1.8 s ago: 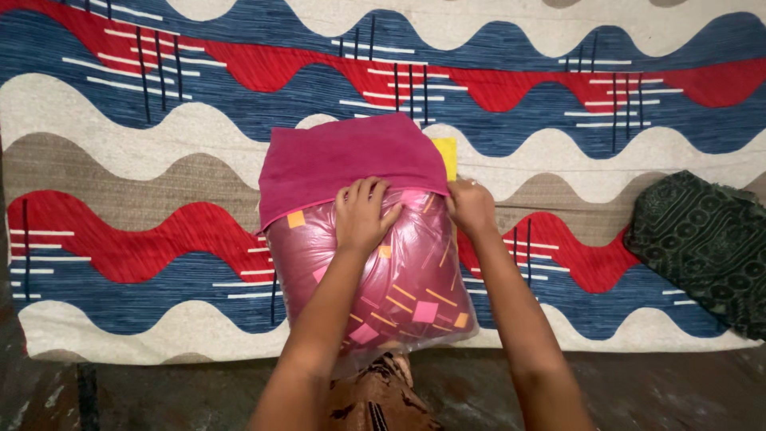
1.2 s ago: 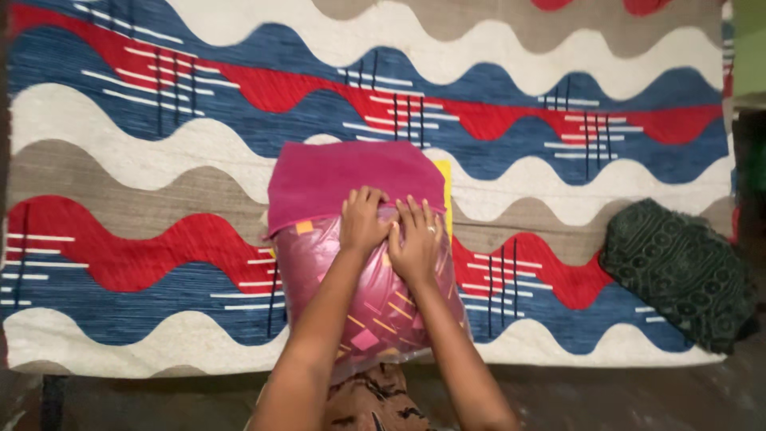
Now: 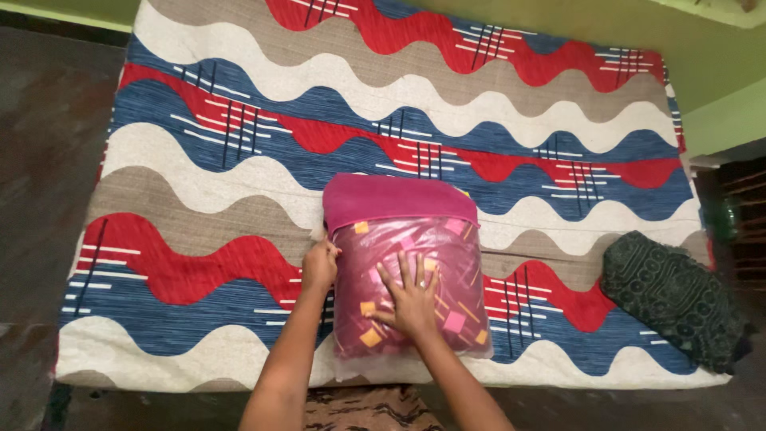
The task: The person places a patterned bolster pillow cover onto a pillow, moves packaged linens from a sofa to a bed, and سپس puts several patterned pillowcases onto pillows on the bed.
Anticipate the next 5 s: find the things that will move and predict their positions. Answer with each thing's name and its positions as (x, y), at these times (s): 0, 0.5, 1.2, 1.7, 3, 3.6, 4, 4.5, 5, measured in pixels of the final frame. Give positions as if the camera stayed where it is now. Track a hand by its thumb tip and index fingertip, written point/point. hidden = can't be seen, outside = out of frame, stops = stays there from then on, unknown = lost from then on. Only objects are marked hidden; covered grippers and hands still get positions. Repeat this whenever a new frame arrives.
plastic-wrapped maroon patterned pillow: (407, 290) (408, 279) (417, 275) (399, 276) (413, 263) (403, 268) (399, 283) (393, 251) (385, 246)
magenta pillow cover: (400, 200) (395, 193) (384, 197) (385, 195) (391, 190) (393, 186) (390, 203) (381, 181) (378, 178)
left hand: (334, 249)/(334, 250) (327, 228)/(325, 228) (329, 261)/(331, 254) (417, 270)/(396, 215) (452, 250)/(424, 201) (444, 241)/(415, 194) (406, 241)/(387, 208) (367, 204)/(369, 204) (311, 204)/(310, 200)
right hand: (368, 319)/(379, 264) (371, 303)/(381, 251) (372, 274)/(384, 228) (437, 236)/(426, 230) (466, 213)/(467, 205) (467, 235)/(466, 231) (377, 337)/(390, 269) (372, 284)/(387, 222) (376, 269)/(390, 213)

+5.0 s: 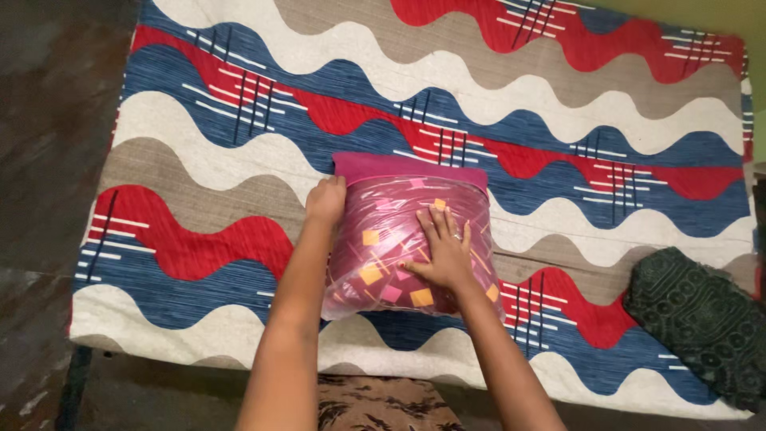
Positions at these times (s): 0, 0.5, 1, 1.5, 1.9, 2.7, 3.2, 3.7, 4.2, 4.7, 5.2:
plastic-wrapped maroon patterned pillow: (409, 245) (417, 249) (419, 246) (419, 250) (417, 253) (424, 258) (424, 260) (422, 260) (419, 264) (418, 264) (408, 255)
magenta pillow cover: (409, 169) (389, 175) (402, 168) (400, 173) (397, 172) (419, 173) (418, 178) (415, 180) (416, 179) (411, 175) (402, 176)
left hand: (338, 189)/(337, 185) (336, 222)/(338, 221) (439, 208)/(440, 180) (439, 233)/(433, 193) (437, 236)/(432, 196) (395, 196)/(396, 188) (364, 201)/(361, 201) (373, 210)/(370, 205) (380, 210)/(376, 208) (369, 195)/(369, 195) (330, 217)/(335, 213)
right hand: (398, 269)/(418, 211) (401, 262)/(419, 208) (417, 247)/(435, 207) (461, 185)/(461, 180) (450, 189)/(452, 185) (472, 216)/(474, 211) (396, 249)/(410, 218) (402, 238)/(404, 214) (399, 242)/(402, 219) (368, 269)/(385, 226) (360, 254)/(381, 215)

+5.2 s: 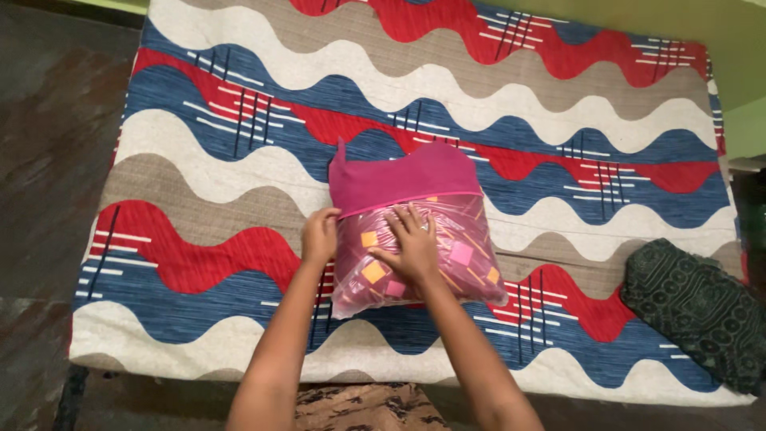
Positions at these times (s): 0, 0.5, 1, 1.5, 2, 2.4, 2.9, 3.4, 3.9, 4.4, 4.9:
plastic-wrapped maroon patterned pillow: (415, 251) (419, 245) (418, 236) (416, 219) (402, 210) (386, 200) (368, 248) (370, 247) (371, 265) (389, 276) (391, 267)
magenta pillow cover: (403, 178) (407, 168) (401, 161) (396, 155) (403, 151) (436, 217) (437, 272) (426, 246) (431, 258) (441, 270) (434, 282)
left hand: (336, 222)/(341, 217) (334, 215)/(334, 201) (339, 204)/(342, 197) (342, 258)/(327, 217) (417, 279)/(429, 203) (406, 223)/(400, 164) (385, 200)/(359, 162) (401, 235)/(357, 171) (396, 253)/(358, 196) (436, 267)/(406, 215) (421, 202)/(412, 171)
right hand: (370, 253)/(387, 215) (367, 255)/(386, 218) (354, 276)/(363, 224) (365, 247)/(370, 205) (473, 214)/(474, 210) (432, 200)/(447, 174) (474, 180)/(498, 163) (441, 233)/(437, 234) (457, 220)/(455, 231) (477, 191)/(463, 190) (446, 196)/(457, 175)

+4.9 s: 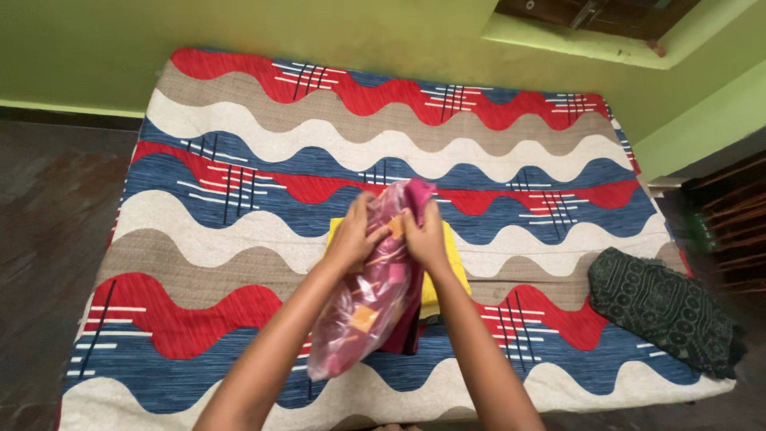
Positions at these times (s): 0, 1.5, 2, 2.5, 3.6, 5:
plastic-wrapped maroon patterned pillow: (371, 281) (367, 259) (404, 249) (386, 274) (381, 247) (413, 249)
magenta pillow cover: (410, 287) (394, 212) (434, 199) (357, 221) (412, 208) (433, 195)
left hand: (389, 219)/(378, 197) (370, 259)/(373, 198) (424, 249)/(421, 201) (411, 300)/(410, 243) (427, 263)/(418, 222) (438, 164)/(434, 164)
right hand: (408, 210)/(414, 193) (385, 297)/(408, 249) (445, 268)/(434, 257) (430, 239)/(421, 224) (440, 207)/(438, 220) (460, 238)/(467, 222)

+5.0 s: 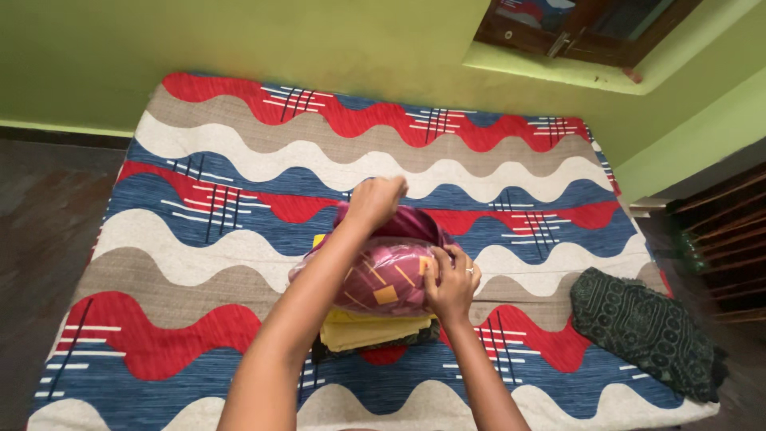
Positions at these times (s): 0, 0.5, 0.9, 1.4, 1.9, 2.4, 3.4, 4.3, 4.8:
plastic-wrapped maroon patterned pillow: (381, 275) (376, 267) (375, 268) (382, 287) (385, 278) (394, 274) (401, 284) (392, 280) (376, 284)
magenta pillow cover: (401, 221) (387, 222) (392, 224) (409, 244) (388, 239) (392, 236) (403, 249) (393, 236) (380, 240)
left hand: (405, 192)/(402, 191) (414, 228)/(399, 235) (373, 222)/(368, 217) (406, 247)/(393, 230) (304, 254)/(306, 235) (305, 248)/(306, 243) (317, 268)/(324, 257) (319, 249)/(327, 236) (438, 302)/(446, 267)
right hand: (427, 265)/(434, 248) (400, 245)/(420, 228) (411, 231)/(415, 232) (428, 250)/(436, 234) (467, 245)/(469, 226) (468, 243)/(465, 228) (482, 261)/(488, 250) (476, 242)/(474, 231) (464, 244)/(460, 235)

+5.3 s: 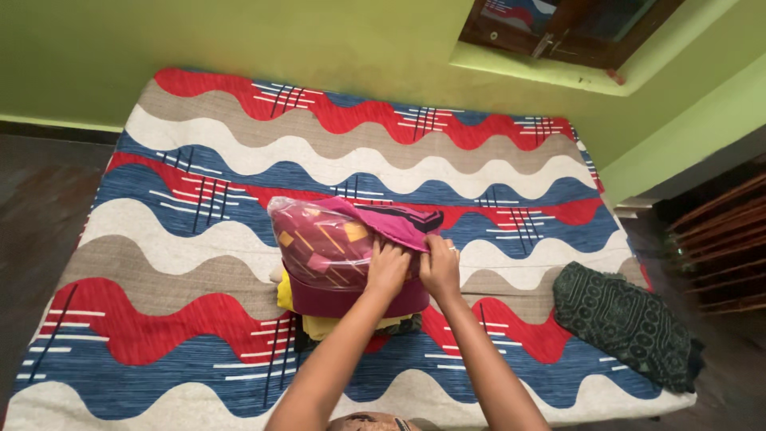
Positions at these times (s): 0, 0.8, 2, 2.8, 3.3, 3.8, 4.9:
plastic-wrapped maroon patterned pillow: (335, 249) (349, 270) (367, 280) (368, 292) (370, 313) (372, 258) (364, 232)
magenta pillow cover: (393, 227) (388, 243) (412, 257) (421, 268) (313, 306) (364, 290) (360, 254)
left hand: (406, 267)/(410, 250) (338, 234)/(335, 208) (319, 229)/(323, 227) (318, 267)/(320, 274) (368, 225)/(367, 233) (339, 254)/(330, 249) (316, 276)/(302, 282)
right hand: (425, 253)/(425, 241) (395, 280)/(422, 249) (329, 259)/(340, 205) (349, 254)/(336, 229) (382, 252)/(382, 226) (433, 234)/(439, 224) (348, 290)/(354, 248)

